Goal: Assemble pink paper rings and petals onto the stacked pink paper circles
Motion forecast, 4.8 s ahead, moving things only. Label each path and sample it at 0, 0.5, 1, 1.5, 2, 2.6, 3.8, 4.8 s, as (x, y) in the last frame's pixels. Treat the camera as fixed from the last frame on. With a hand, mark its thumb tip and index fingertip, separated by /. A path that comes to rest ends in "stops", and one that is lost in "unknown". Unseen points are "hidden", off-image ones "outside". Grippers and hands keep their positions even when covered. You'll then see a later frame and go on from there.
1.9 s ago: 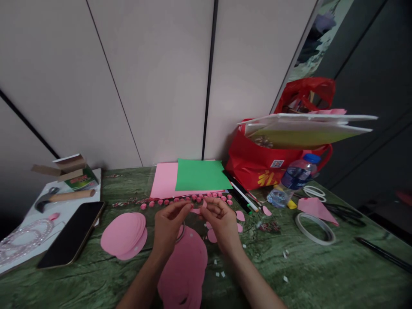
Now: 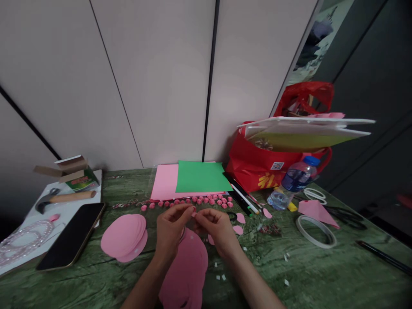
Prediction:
left hand: (194, 210)/(192, 205) (198, 213)/(198, 208) (195, 212)/(198, 209) (195, 214)/(198, 206) (195, 219)/(200, 218) (197, 217)/(200, 202) (198, 215)/(200, 212) (200, 214)/(198, 204)
right hand: (196, 214)/(196, 218) (200, 209)/(200, 211) (200, 212)/(197, 210) (203, 216)/(195, 212) (203, 219)/(196, 220) (200, 213)/(203, 216) stops

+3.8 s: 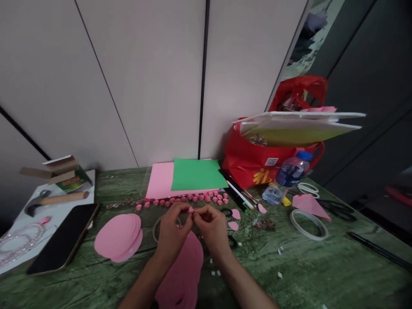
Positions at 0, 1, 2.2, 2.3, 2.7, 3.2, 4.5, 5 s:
small pink paper rosebud: (191, 210) (193, 208) (193, 212) (193, 212) (176, 205) hidden hidden hidden
thin roll of double-sided tape: (165, 229) (165, 229) (165, 229) (165, 229) (167, 234) (171, 222) (183, 210) (181, 208)
left hand: (192, 213)/(194, 211) (194, 212)/(192, 202) (190, 215)/(196, 206) (189, 216)/(196, 209) (174, 208)/(179, 203) (169, 210)/(176, 205) (180, 208)/(182, 201) (175, 205)/(175, 199)
right hand: (192, 214)/(194, 216) (194, 211)/(195, 215) (195, 215)/(195, 218) (194, 215)/(195, 217) (183, 230)/(173, 230) (182, 226)/(176, 222) (189, 215)/(191, 203) (202, 209)/(203, 190)

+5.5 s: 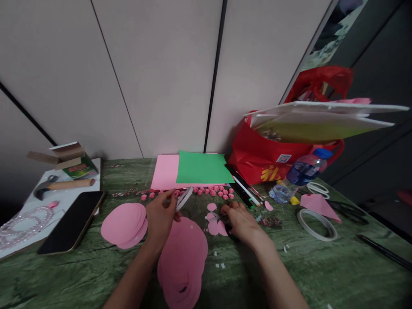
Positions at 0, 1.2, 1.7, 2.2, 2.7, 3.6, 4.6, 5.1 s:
thin roll of double-sided tape: (184, 199) (178, 195) (182, 198) (182, 199) (182, 199) (177, 215) (173, 217) (173, 217)
small black-handled scissors: (225, 219) (211, 209) (205, 212) (206, 214) (208, 215) (225, 217) (233, 218) (233, 218)
left hand: (178, 195)/(178, 190) (170, 191)/(169, 185) (174, 194)/(174, 187) (174, 194)/(176, 188) (174, 193)/(175, 187) (177, 211)/(179, 217) (188, 201)/(191, 198) (189, 204)/(195, 202)
right hand: (236, 228)/(222, 216) (208, 214)/(204, 191) (207, 219)/(195, 199) (209, 220)/(196, 203) (211, 219)/(197, 205) (233, 223)/(222, 219) (217, 212)/(216, 215) (214, 206)/(215, 212)

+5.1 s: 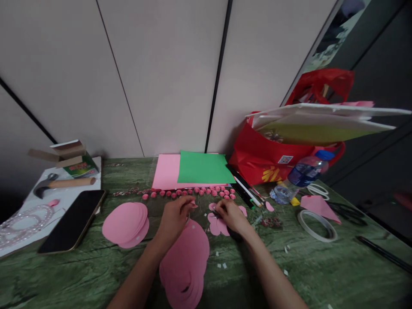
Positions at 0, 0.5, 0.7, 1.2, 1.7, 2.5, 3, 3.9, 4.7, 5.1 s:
small pink paper rosebud: (193, 203) (199, 208) (200, 209) (200, 209) (198, 204) (199, 204) (200, 204) (201, 207) stops
left hand: (192, 204)/(197, 202) (197, 209)/(205, 207) (199, 210)/(207, 208) (199, 210)/(206, 209) (198, 205)/(201, 202) (199, 206)/(202, 203) (198, 206)/(202, 203) (199, 207)/(205, 205) (200, 209)/(206, 209) (201, 210)/(207, 210)
right hand: (216, 206)/(217, 212) (203, 211)/(205, 217) (203, 211)/(205, 218) (204, 212)/(204, 218) (203, 207)/(204, 208) (202, 207)/(204, 208) (203, 208)/(198, 209) (203, 209)/(200, 212) (201, 212)/(199, 214) (201, 213)/(199, 215)

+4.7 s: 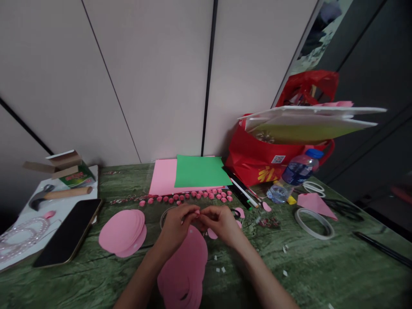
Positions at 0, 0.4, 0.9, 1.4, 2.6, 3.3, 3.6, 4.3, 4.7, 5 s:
left hand: (196, 213)/(202, 213) (197, 214)/(203, 214) (196, 214)/(203, 214) (193, 212)/(198, 210) (196, 212)/(199, 210) (198, 213)/(200, 213) (198, 213)/(201, 211) (200, 213)/(202, 214) (201, 213)/(203, 208) (202, 212)/(201, 202)
right hand: (197, 216)/(195, 219) (197, 217)/(195, 219) (199, 217)/(198, 219) (209, 208)/(210, 208) (202, 215)/(200, 218) (201, 214)/(199, 214) (202, 213)/(198, 212) (201, 215)/(197, 212) (201, 216)/(196, 212) (200, 216)/(195, 209)

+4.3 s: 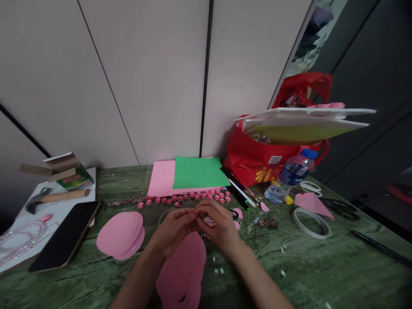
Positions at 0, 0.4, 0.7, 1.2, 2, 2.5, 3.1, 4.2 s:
small pink paper rosebud: (196, 214) (195, 211) (194, 210) (193, 211) (192, 213) (188, 212) (155, 211) hidden
left hand: (198, 215)/(200, 215) (199, 214)/(201, 209) (200, 213)/(199, 203) (199, 214)/(195, 206) (191, 206)/(190, 204) (137, 197)/(134, 187) (90, 218)/(73, 210) (135, 192)/(132, 189)
right hand: (199, 217)/(195, 213) (198, 217)/(193, 213) (198, 217)/(193, 210) (195, 218)/(192, 212) (195, 216)/(191, 213) (188, 216)/(188, 213) (155, 213)/(157, 213) (195, 251)/(187, 237)

